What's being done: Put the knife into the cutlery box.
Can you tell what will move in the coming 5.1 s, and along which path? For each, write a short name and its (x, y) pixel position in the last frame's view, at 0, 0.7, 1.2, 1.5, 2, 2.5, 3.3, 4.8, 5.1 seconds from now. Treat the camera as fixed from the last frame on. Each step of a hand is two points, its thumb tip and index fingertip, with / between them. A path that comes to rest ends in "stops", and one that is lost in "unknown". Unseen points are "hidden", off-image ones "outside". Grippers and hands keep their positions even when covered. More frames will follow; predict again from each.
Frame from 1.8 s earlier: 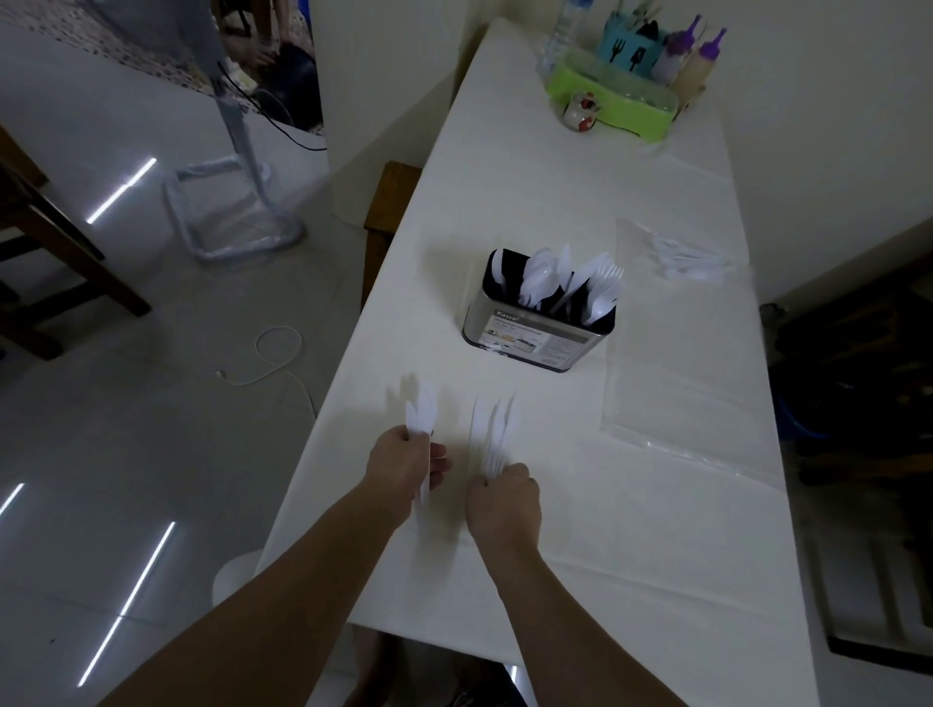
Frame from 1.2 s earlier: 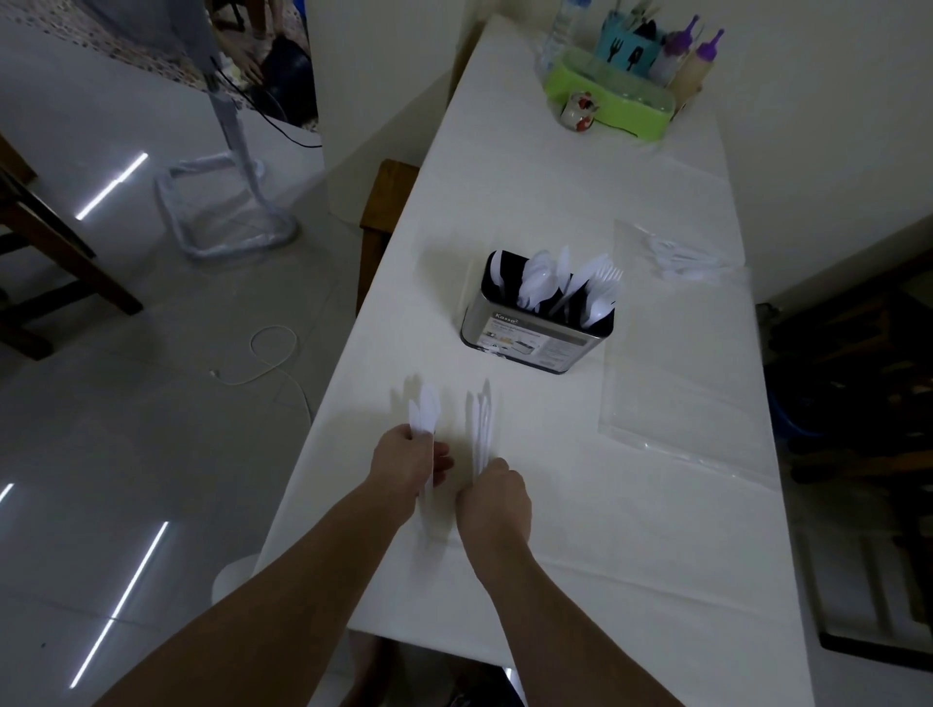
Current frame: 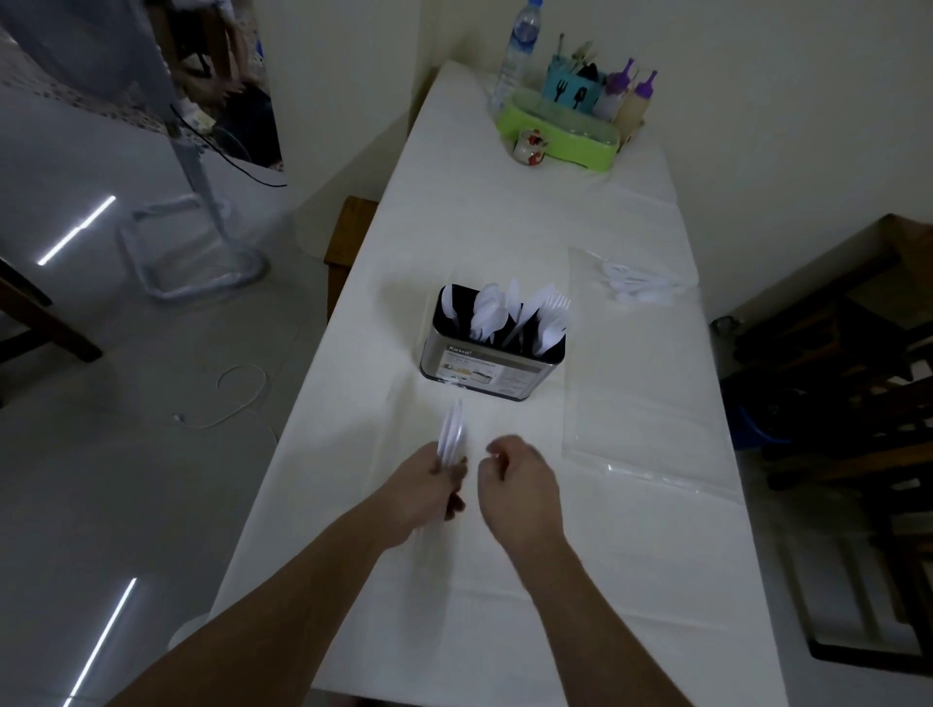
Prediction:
bunch of white plastic knives: (449, 449) (507, 437) (536, 395) (542, 378) (556, 354) (577, 308) (556, 322) (529, 320) (529, 317)
left hand: (467, 466)/(463, 471) (518, 467)/(510, 433) (536, 433)/(510, 427) (538, 409)/(508, 419) (551, 375)/(522, 375) (495, 362)/(490, 325) (485, 398)/(488, 350) (491, 401)/(490, 350) (553, 411)/(565, 366)
right hand: (492, 447)/(490, 434) (493, 419)/(509, 429) (549, 350)/(567, 373) (541, 360)/(545, 346) (567, 342)/(564, 334) (618, 287)/(617, 283) (580, 296)/(574, 296) (543, 302)/(563, 266) (629, 337)/(654, 298)

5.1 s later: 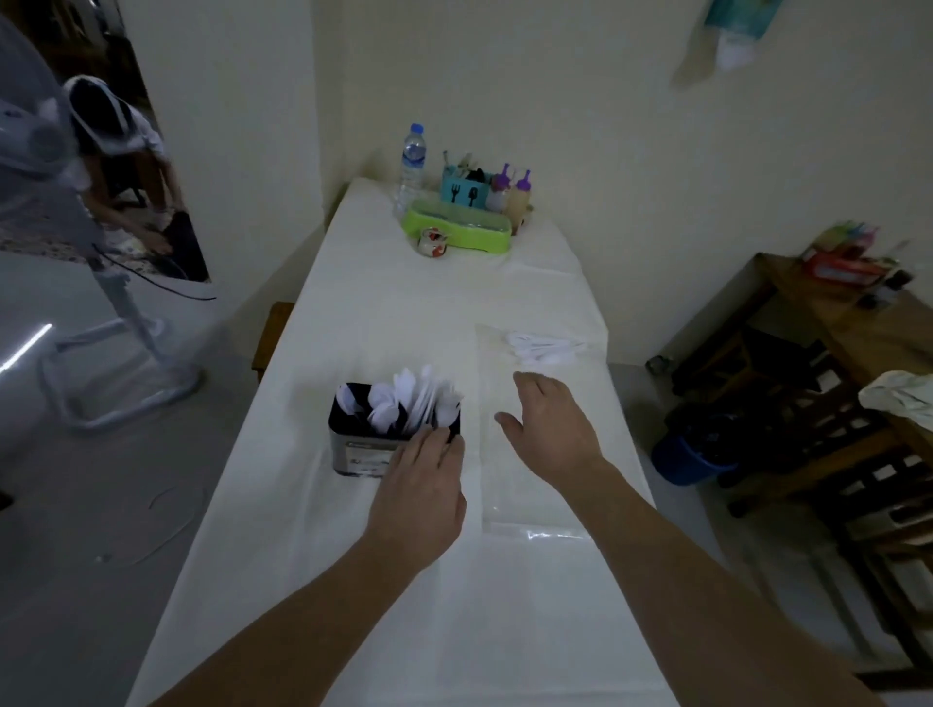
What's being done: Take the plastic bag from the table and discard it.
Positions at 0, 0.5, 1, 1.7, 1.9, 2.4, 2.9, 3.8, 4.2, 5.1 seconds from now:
clear plastic bag: (545, 423) (545, 423) (545, 423) (554, 429) (555, 426) (549, 440) (530, 526) (469, 587) (449, 601) (443, 607)
left hand: (445, 492)/(451, 446) (519, 505)/(516, 461) (498, 496)/(493, 459) (504, 463)/(495, 434) (495, 459)/(492, 434) (485, 468)/(476, 444) (433, 527)/(423, 548) (306, 587)/(285, 617) (294, 633)/(299, 636) (360, 635)/(338, 569)
right hand: (500, 411)/(520, 371) (610, 478)/(627, 443) (605, 475)/(615, 445) (593, 489)/(599, 461) (597, 487)/(594, 474) (605, 503)/(598, 509) (567, 592)/(563, 580) (393, 661)/(400, 691) (378, 633)/(400, 656) (589, 554)/(591, 541)

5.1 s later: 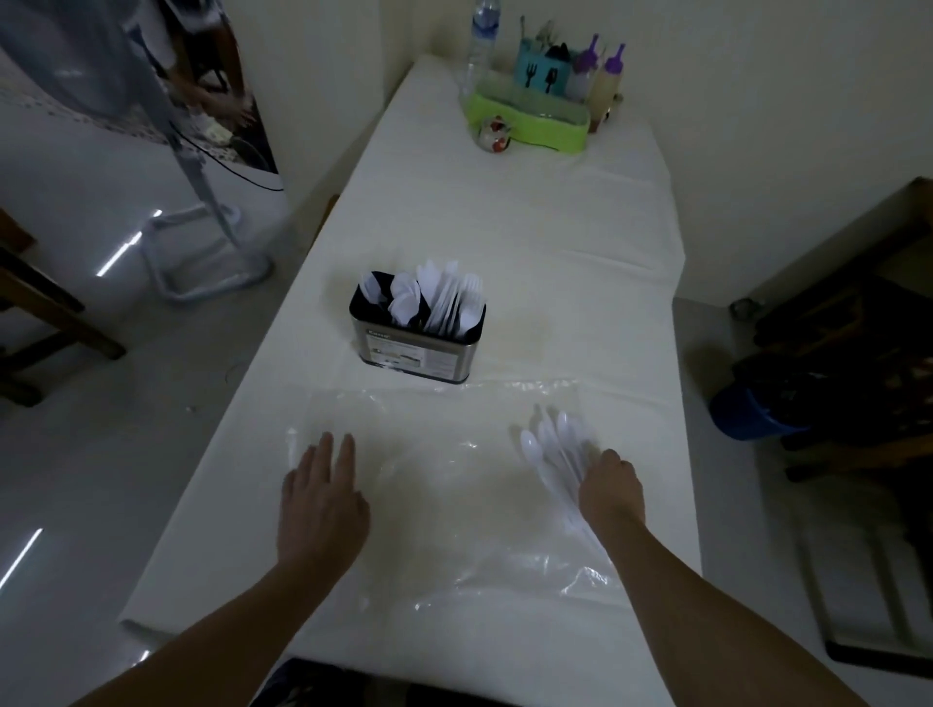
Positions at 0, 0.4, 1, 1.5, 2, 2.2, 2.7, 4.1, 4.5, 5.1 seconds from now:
clear plastic bag: (445, 496) (436, 498) (439, 493) (412, 497) (420, 509) (428, 512) (435, 519) (427, 502) (422, 476) (420, 470)
left hand: (363, 502)/(349, 443) (474, 515)/(474, 469) (429, 533)/(439, 484) (386, 541)/(386, 495) (348, 539)/(377, 481) (342, 528)/(354, 479) (317, 541)/(347, 488) (298, 538)/(311, 504) (311, 532)/(335, 491) (325, 529)/(336, 484)
right hand: (600, 478)/(606, 467) (596, 473)/(592, 491) (557, 453)/(554, 466) (531, 477)/(522, 487) (512, 450)/(495, 460) (496, 438)/(494, 465) (521, 459)/(523, 455) (491, 397)/(489, 405) (424, 369)/(419, 358) (434, 419)/(448, 338)

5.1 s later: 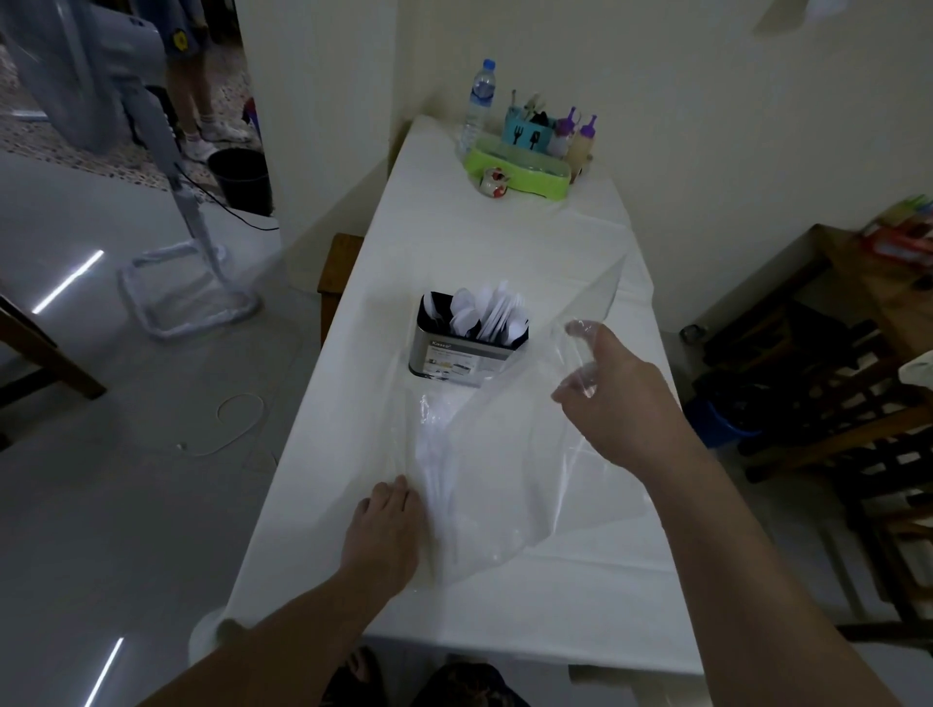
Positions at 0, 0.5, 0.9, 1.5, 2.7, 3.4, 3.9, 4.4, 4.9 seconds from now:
clear plastic bag: (518, 445) (516, 430) (526, 437) (557, 471) (529, 475) (523, 472) stops
left hand: (408, 520)/(411, 479) (408, 528)/(411, 478) (413, 523)/(415, 480) (410, 524)/(414, 478) (389, 483)/(393, 459) (406, 486)/(411, 507) (413, 488)/(416, 499) (414, 494)/(418, 508) (418, 492)/(420, 501)
right hand: (564, 384)/(568, 323) (554, 373)/(547, 327) (584, 385)/(580, 348) (567, 430)/(597, 390) (412, 503)/(413, 498) (420, 502)/(419, 507) (425, 494)/(421, 501) (428, 502)/(424, 503) (423, 492)/(420, 493)

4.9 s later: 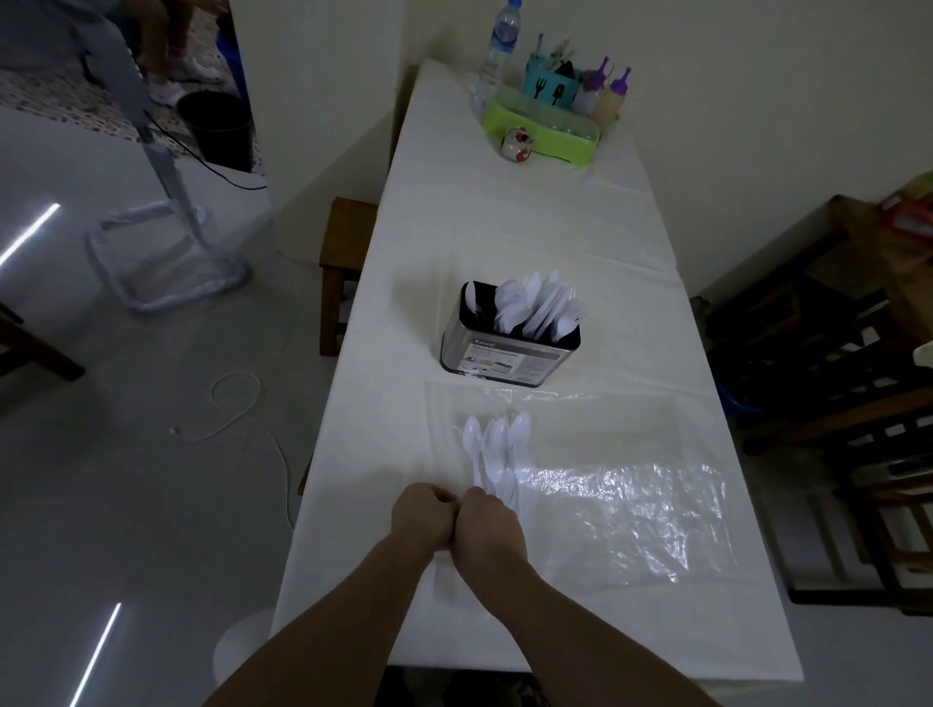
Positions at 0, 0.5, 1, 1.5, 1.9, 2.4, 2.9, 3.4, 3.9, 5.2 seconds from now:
clear plastic bag: (577, 487) (576, 489) (577, 489) (584, 488) (588, 487) (579, 487) (587, 485) (590, 492) (592, 491) (611, 484)
bunch of white plastic spoons and forks: (500, 466) (500, 466) (500, 466) (500, 466) (500, 466) (500, 466) (500, 466) (500, 466) (500, 466) (532, 493)
left hand: (463, 507)/(467, 517) (461, 501)/(447, 494) (443, 571)/(460, 527) (455, 561)/(480, 510) (465, 508)/(470, 472) (461, 511)/(463, 465) (461, 519)/(459, 472) (485, 578)/(467, 514) (480, 596)/(458, 514) (552, 521)/(485, 505)
right hand: (471, 510)/(466, 508) (491, 496)/(489, 496) (489, 503)/(489, 497) (510, 507)/(511, 512) (502, 513)/(498, 482) (476, 489)/(474, 473) (525, 480)/(522, 488) (480, 502)/(490, 485) (512, 576)/(515, 578) (593, 575)/(596, 616)

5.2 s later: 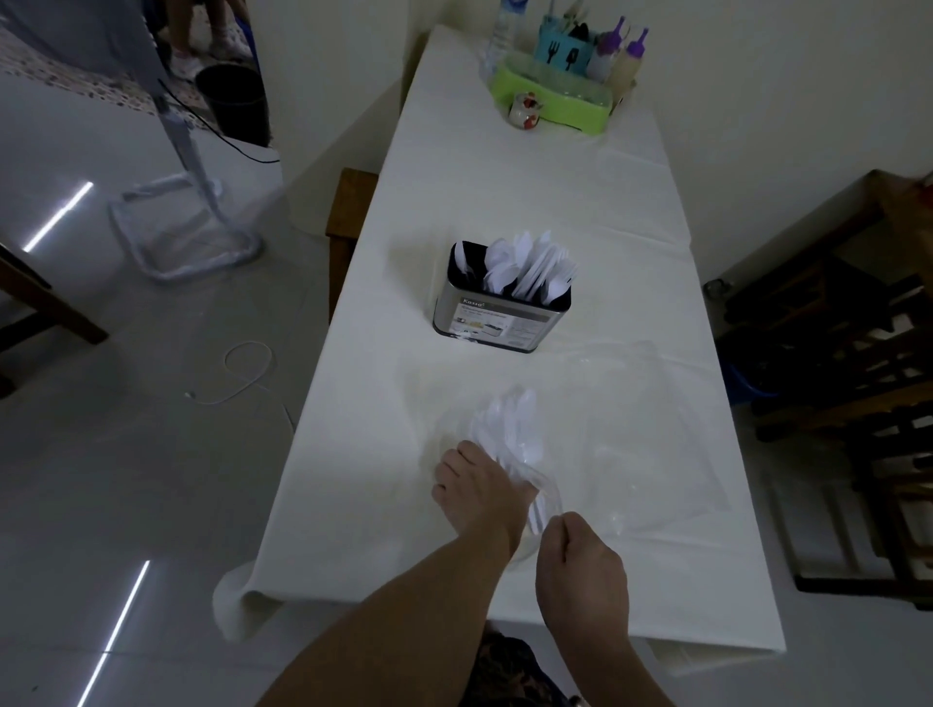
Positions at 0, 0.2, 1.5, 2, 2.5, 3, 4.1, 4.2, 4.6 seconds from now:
bunch of white plastic spoons and forks: (512, 449) (510, 447) (500, 433) (496, 443) (425, 490) (361, 483) (411, 437) (416, 439) (440, 443)
left hand: (533, 479)/(468, 461) (529, 472)/(468, 458) (486, 445)/(470, 440) (498, 471)/(486, 466) (454, 501)/(437, 507) (404, 474)/(397, 488) (393, 473)/(383, 472) (394, 472)/(375, 464) (428, 474)/(356, 451)
right hand: (563, 525)/(561, 561) (572, 524)/(568, 559) (574, 504)/(568, 543) (569, 497)/(567, 533) (526, 492)/(529, 527) (470, 520)/(469, 497) (476, 540)/(493, 474) (479, 543)/(497, 473) (483, 535)/(506, 468)

